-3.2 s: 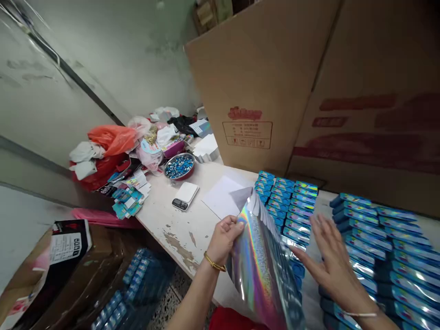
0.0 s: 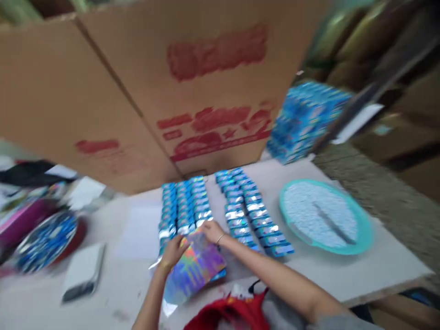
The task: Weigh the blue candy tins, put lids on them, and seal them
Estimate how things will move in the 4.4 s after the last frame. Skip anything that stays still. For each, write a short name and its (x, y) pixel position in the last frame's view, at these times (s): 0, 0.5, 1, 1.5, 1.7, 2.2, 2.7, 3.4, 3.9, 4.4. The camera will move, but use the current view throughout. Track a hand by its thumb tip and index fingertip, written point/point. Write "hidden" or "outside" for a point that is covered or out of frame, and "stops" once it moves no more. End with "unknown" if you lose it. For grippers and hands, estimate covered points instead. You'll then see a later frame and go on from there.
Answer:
holographic sticker sheet: (192, 266) (184, 270) (173, 267) (173, 261) (173, 261) (173, 261) (173, 261) (179, 260) (174, 254) (173, 253)
left hand: (191, 237)/(187, 232) (196, 235)/(199, 234) (193, 253)/(192, 256) (208, 241)/(205, 247) (208, 244)/(205, 249) (210, 250)/(211, 254) (211, 251)/(205, 244) (187, 233)/(189, 234) (190, 236)/(191, 235) (197, 252)/(193, 258)

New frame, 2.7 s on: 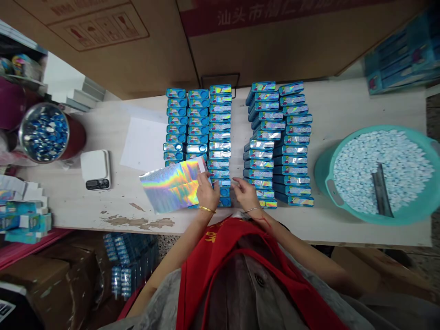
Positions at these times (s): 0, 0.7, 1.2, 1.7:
left hand: (217, 181)/(212, 174) (192, 159)/(194, 161) (195, 163)/(197, 162) (204, 185)/(199, 189)
right hand: (232, 184)/(229, 179) (198, 158)/(199, 162) (198, 150)/(200, 158) (233, 171)/(222, 178)

